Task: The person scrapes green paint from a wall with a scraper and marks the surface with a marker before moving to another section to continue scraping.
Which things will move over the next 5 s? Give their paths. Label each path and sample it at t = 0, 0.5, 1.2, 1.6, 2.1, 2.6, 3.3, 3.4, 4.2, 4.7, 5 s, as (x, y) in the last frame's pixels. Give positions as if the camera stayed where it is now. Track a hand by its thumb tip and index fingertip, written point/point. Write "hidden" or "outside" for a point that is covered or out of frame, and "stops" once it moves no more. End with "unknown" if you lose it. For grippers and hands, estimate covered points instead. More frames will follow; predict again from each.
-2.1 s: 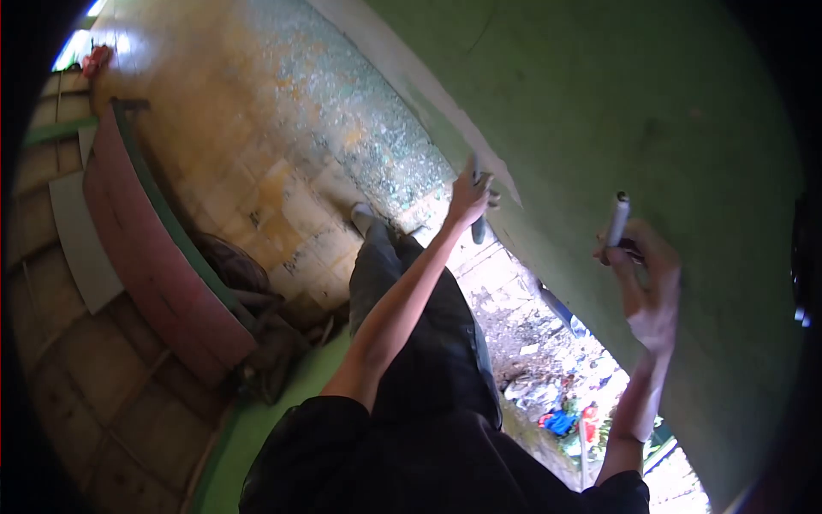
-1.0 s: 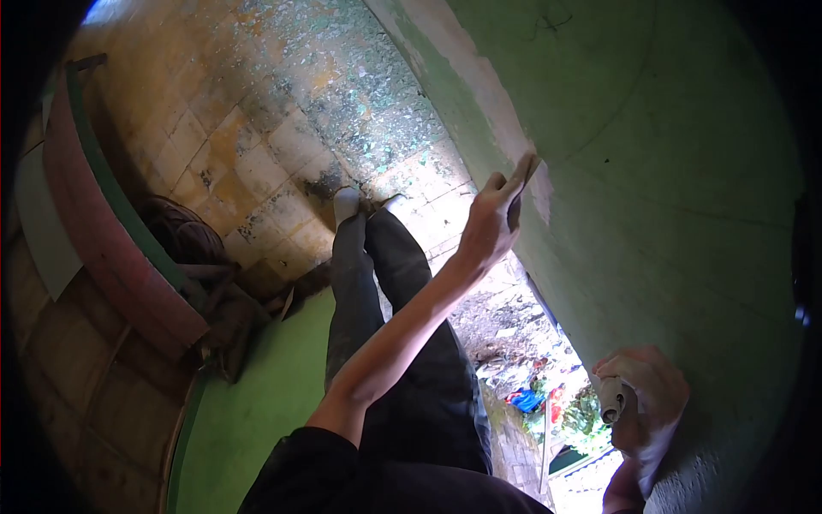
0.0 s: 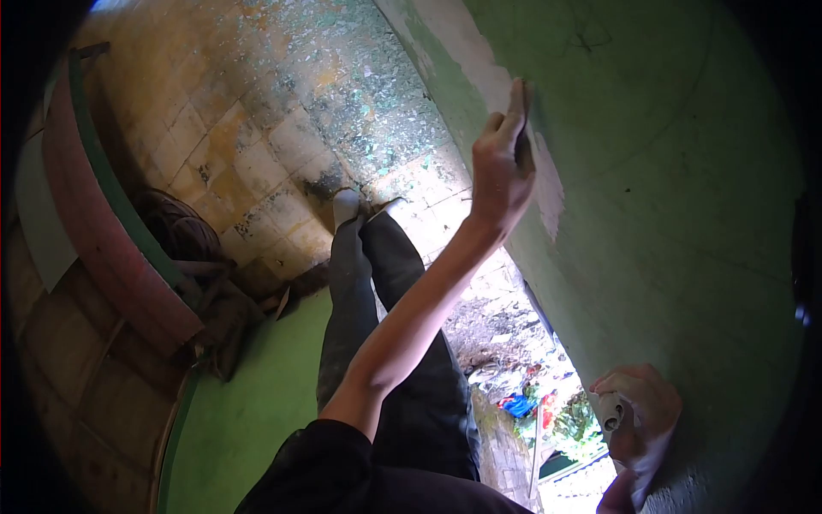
metal paint scraper with dark handle: (521, 141) (524, 196) (524, 206) (533, 232) (541, 243) (519, 153) (511, 159) (484, 77) (473, 79) (482, 118) (474, 74)
white marker-like rolled tube: (609, 412) (610, 411) (616, 409) (622, 412) (621, 409) (620, 408) (614, 404) (612, 398) (614, 393) (612, 388) (611, 386)
left hand: (524, 137)/(520, 88) (527, 188)/(529, 137) (529, 204)/(542, 157) (534, 223)/(545, 171) (548, 224)/(556, 179) (524, 179)/(527, 136) (517, 141)/(527, 88) (496, 94)/(500, 37) (477, 85)/(480, 53) (482, 116)/(492, 75) (472, 78)/(483, 47)
right hand: (606, 405)/(603, 391) (612, 402)/(600, 392) (608, 396)/(602, 389) (615, 403)/(603, 392) (615, 396)/(603, 387) (611, 400)/(598, 391) (605, 389)/(599, 392) (606, 385)/(598, 390) stops

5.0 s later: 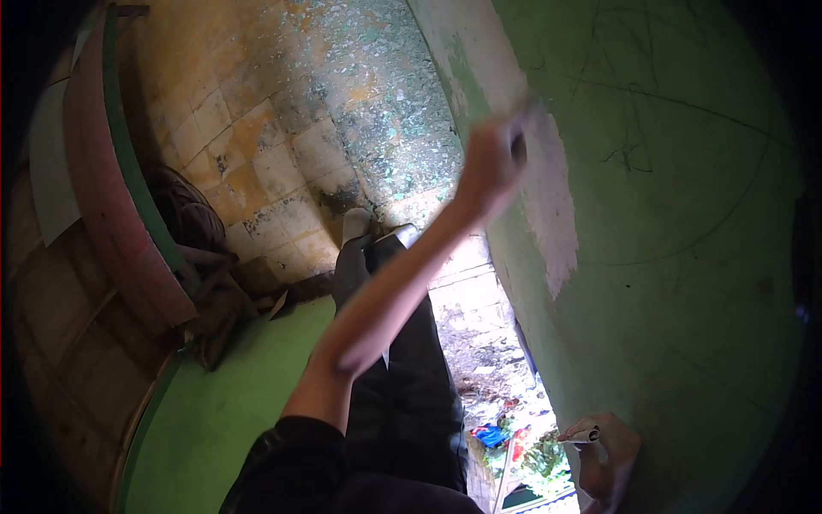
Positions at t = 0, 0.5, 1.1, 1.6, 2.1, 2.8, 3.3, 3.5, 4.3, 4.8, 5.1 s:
metal paint scraper with dark handle: (516, 144) (528, 189) (502, 90) (502, 84) (500, 97) (506, 139) (521, 151) (480, 43) (545, 301) (532, 291) (520, 253)
white marker-like rolled tube: (586, 436) (587, 432) (583, 429) (583, 427) (577, 427) (578, 425) (576, 424) (576, 422) (574, 424) (575, 427) (575, 431)
left hand: (514, 148)/(529, 119) (523, 182)/(548, 133) (510, 118)/(518, 103) (509, 133)/(514, 137) (501, 99)/(510, 78) (506, 134)/(522, 109) (524, 138)/(540, 105) (487, 41)/(486, 9) (550, 289)/(564, 234) (540, 279)/(564, 228) (547, 243)/(522, 188)

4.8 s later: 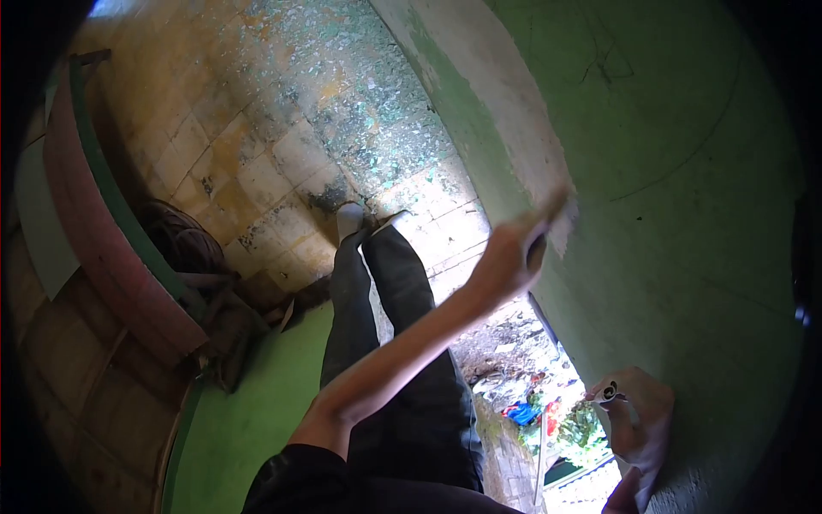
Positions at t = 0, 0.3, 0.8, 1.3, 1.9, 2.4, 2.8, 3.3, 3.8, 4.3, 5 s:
metal paint scraper with dark handle: (534, 249) (513, 210) (542, 274) (544, 264) (541, 252) (521, 172) (525, 217) (513, 184) (544, 166) (530, 183) (498, 124)
left hand: (541, 235)/(556, 173) (541, 194)/(504, 141) (549, 273)/(553, 214) (543, 266)/(560, 221) (541, 239)/(559, 185) (524, 189)/(534, 123) (530, 203)/(548, 136) (515, 177)/(537, 114) (550, 154)/(536, 91) (546, 167)/(540, 114) (499, 105)/(501, 61)

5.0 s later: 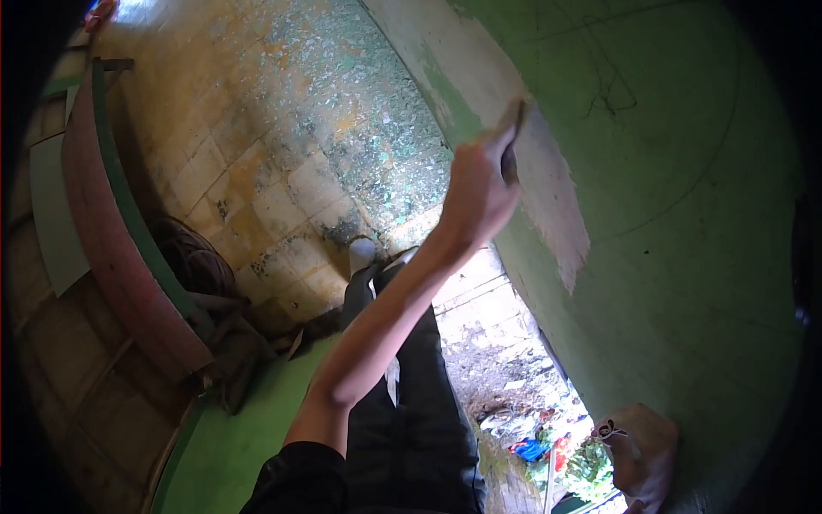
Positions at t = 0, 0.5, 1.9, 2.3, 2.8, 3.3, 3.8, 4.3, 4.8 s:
metal paint scraper with dark handle: (507, 163) (494, 119) (387, 160) (505, 141) (473, 67) (480, 78) (485, 89) (458, 33) (394, 38)
white marker-like rolled tube: (604, 432) (603, 429) (606, 325) (582, 90) (606, 131) (613, 138) (595, 132) (596, 141) (584, 117)
left hand: (508, 144)/(509, 99) (495, 109)/(494, 63) (405, 145)/(395, 110) (520, 119)/(509, 80) (483, 49)/(466, 24) (486, 59)/(475, 30) (494, 64)/(478, 33) (466, 18)/outside outside/(418, 3)
right hand: (610, 434)/(605, 431) (611, 435)/(603, 425) (640, 352)/(634, 334) (601, 83)/(558, 59) (572, 142)/(543, 138) (550, 154)/(553, 165) (534, 143)/(548, 161) (546, 151)/(549, 166) (529, 113)/(550, 159)

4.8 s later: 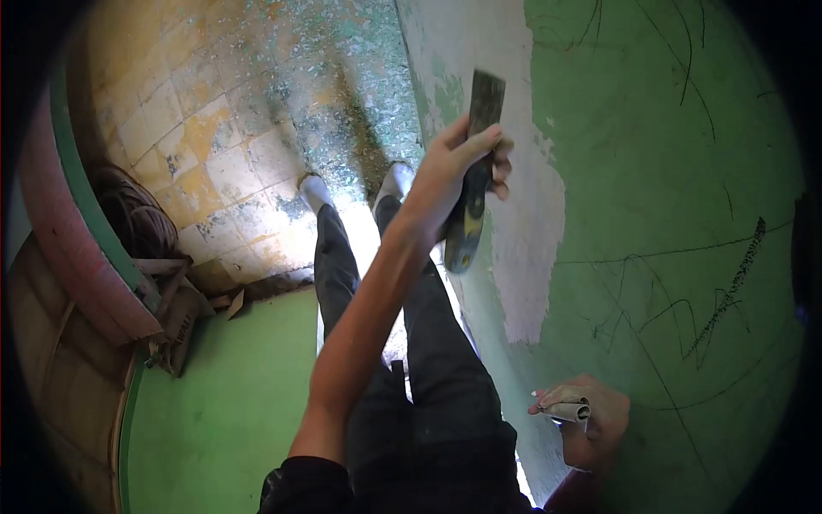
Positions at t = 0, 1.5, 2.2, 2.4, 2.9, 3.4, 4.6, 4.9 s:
metal paint scraper with dark handle: (477, 173) (528, 242) (527, 185) (520, 211) (521, 226) (504, 128) (497, 115) (524, 153)
white marker-like rolled tube: (569, 410) (553, 404) (554, 403) (553, 405) (555, 405) (554, 401) (548, 399) (547, 398)
left hand: (500, 120)/(513, 125) (534, 235)/(549, 172) (528, 201)/(544, 144) (525, 213)/(539, 153) (524, 216)/(540, 155) (516, 157)/(527, 128) (506, 128)/(506, 118) (530, 181)/(545, 117)
right hand: (552, 400)/(547, 406) (551, 390)/(539, 397) (550, 390)/(538, 396) (548, 390)/(536, 396) (551, 389)/(540, 395) (550, 390)/(537, 392) stops

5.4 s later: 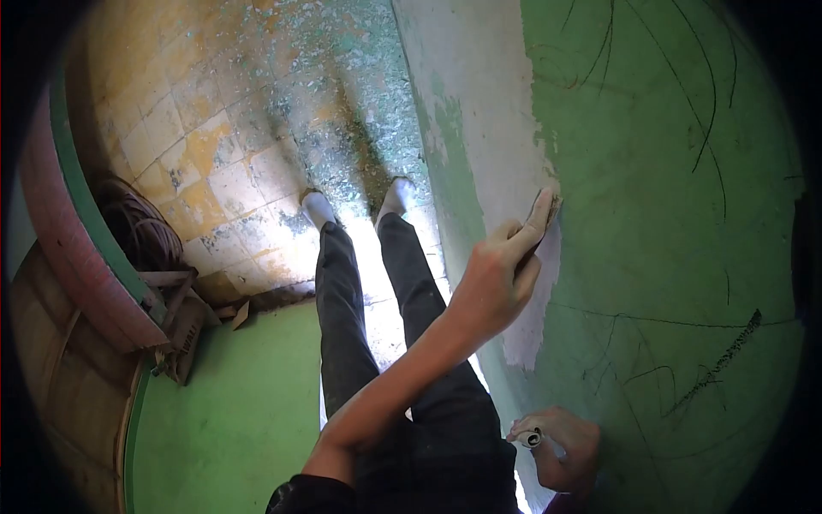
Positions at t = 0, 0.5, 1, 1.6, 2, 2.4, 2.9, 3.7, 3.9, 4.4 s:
metal paint scraper with dark handle: (523, 261) (517, 184) (512, 229) (516, 230) (513, 162) (440, 241) (496, 234) (493, 213) (490, 202) (492, 221)
white marker-like rolled tube: (529, 438) (526, 435) (525, 433) (525, 432) (523, 428) (517, 422) stops
left hand: (528, 253)/(550, 188) (521, 189)/(535, 129) (518, 235)/(535, 171) (520, 214)/(540, 153) (518, 175)/(524, 110) (459, 210)/(455, 168) (504, 236)/(523, 160) (499, 227)/(521, 148) (500, 218)/(518, 139) (494, 228)/(519, 156)
right hand: (538, 435)/(518, 433) (537, 437)/(515, 433) (535, 435)/(515, 432) (534, 433)/(516, 432) (531, 426)/(515, 426) (528, 430)/(517, 423) (526, 429)/(520, 417) stops

